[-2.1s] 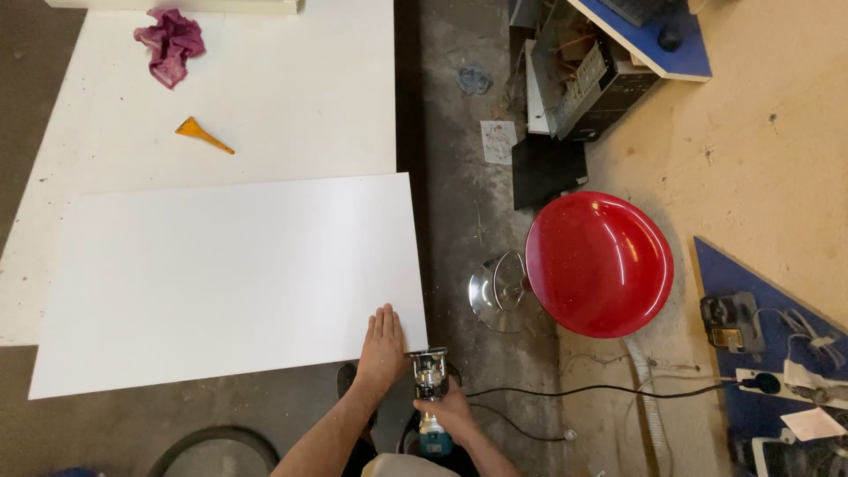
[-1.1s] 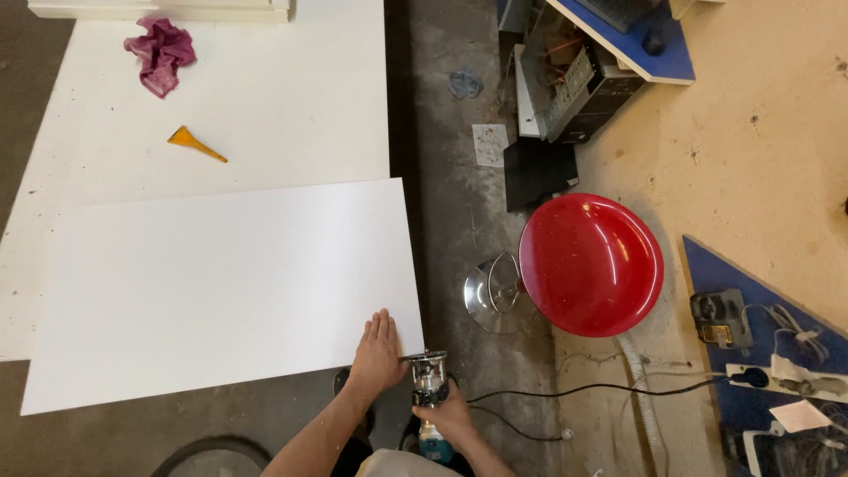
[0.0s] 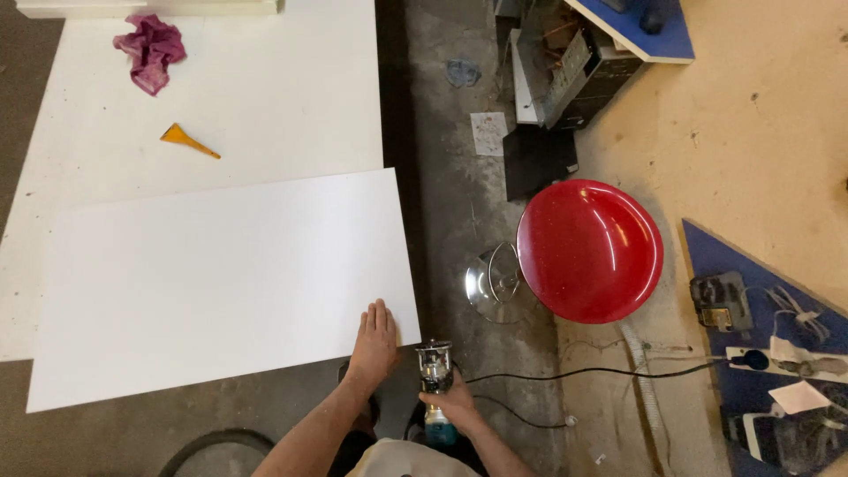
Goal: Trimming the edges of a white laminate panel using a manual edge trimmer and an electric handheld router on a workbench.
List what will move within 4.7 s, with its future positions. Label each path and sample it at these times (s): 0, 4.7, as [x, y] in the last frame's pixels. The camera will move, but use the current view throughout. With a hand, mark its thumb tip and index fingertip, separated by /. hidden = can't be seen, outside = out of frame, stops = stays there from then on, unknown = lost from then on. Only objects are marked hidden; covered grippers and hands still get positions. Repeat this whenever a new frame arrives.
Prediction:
teal and silver handheld router: [437, 390] [526, 399]
left hand: [392, 344]/[389, 310] [437, 396]/[429, 389]
right hand: [419, 391]/[444, 365] [502, 398]/[534, 400]

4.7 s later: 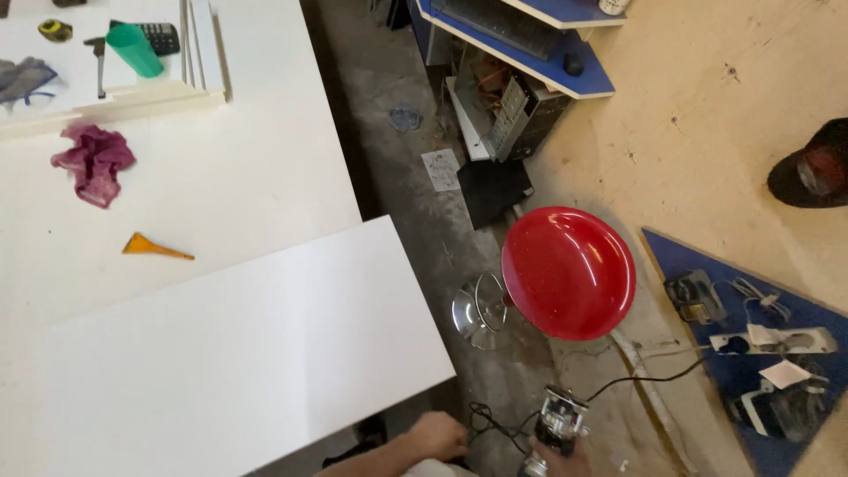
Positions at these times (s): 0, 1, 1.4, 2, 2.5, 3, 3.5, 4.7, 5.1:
teal and silver handheld router: [554, 432] [475, 424] stops
left hand: [467, 452]/[456, 446] [443, 390]/[407, 343] stops
right hand: [533, 438]/[560, 430] [460, 431]/[474, 401] [461, 429]/[468, 402] stops

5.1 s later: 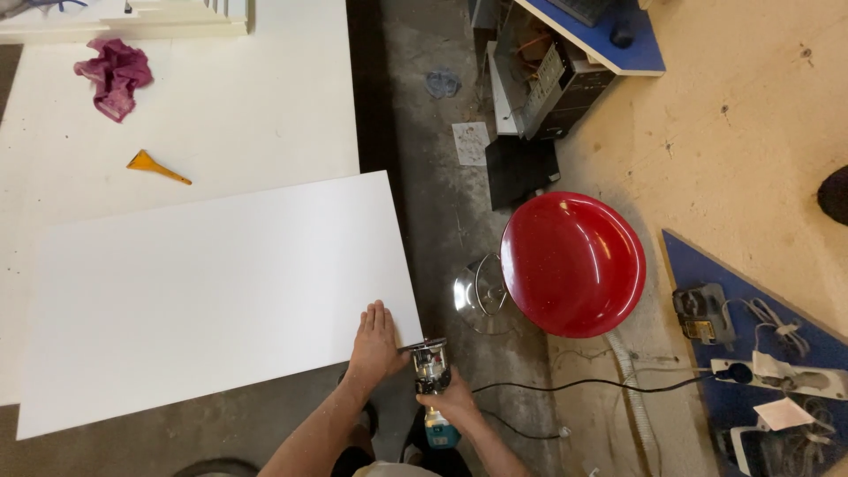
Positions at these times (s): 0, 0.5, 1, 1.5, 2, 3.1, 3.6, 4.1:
teal and silver handheld router: [435, 391] [434, 389] [449, 391] [493, 427] [478, 416] [437, 388] stops
left hand: [410, 354]/[386, 307] [407, 352]/[387, 309] [404, 347]/[388, 307] [428, 332]/[422, 337] [401, 344]/[386, 302] [412, 348]/[388, 299] stops
right hand: [418, 395]/[434, 370] [417, 393]/[430, 369] [433, 395]/[451, 368] [475, 428]/[495, 408] [460, 420]/[487, 391] [420, 393]/[436, 365] stops

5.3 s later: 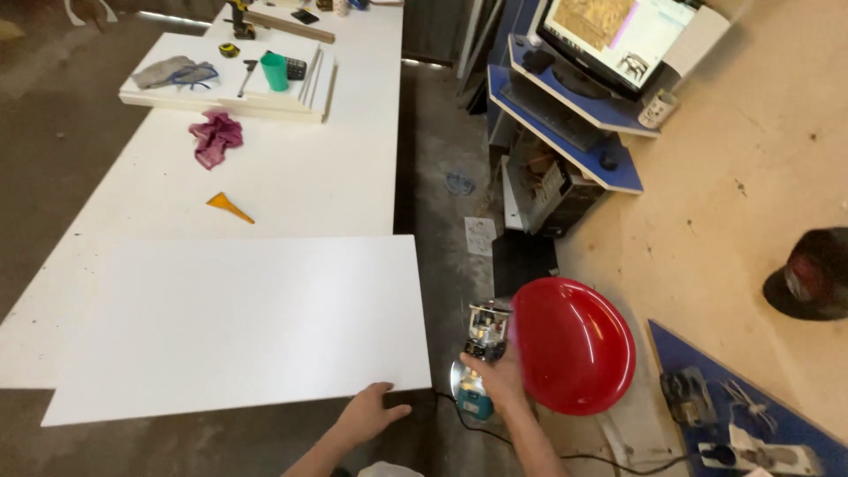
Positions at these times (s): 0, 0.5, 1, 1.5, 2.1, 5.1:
teal and silver handheld router: [482, 358] [418, 207] [361, 189] [342, 184] [341, 173] [341, 173]
white laminate panel: [252, 322] [252, 322] [252, 322] [252, 322] [259, 310] [298, 309]
left hand: [408, 406]/[389, 386] [287, 390]/[239, 355] unknown
right hand: [463, 355]/[493, 330] [399, 212]/[416, 200] [353, 197]/[369, 187] [330, 191]/[350, 181] [406, 269]/[422, 270] [450, 405]/[448, 400]

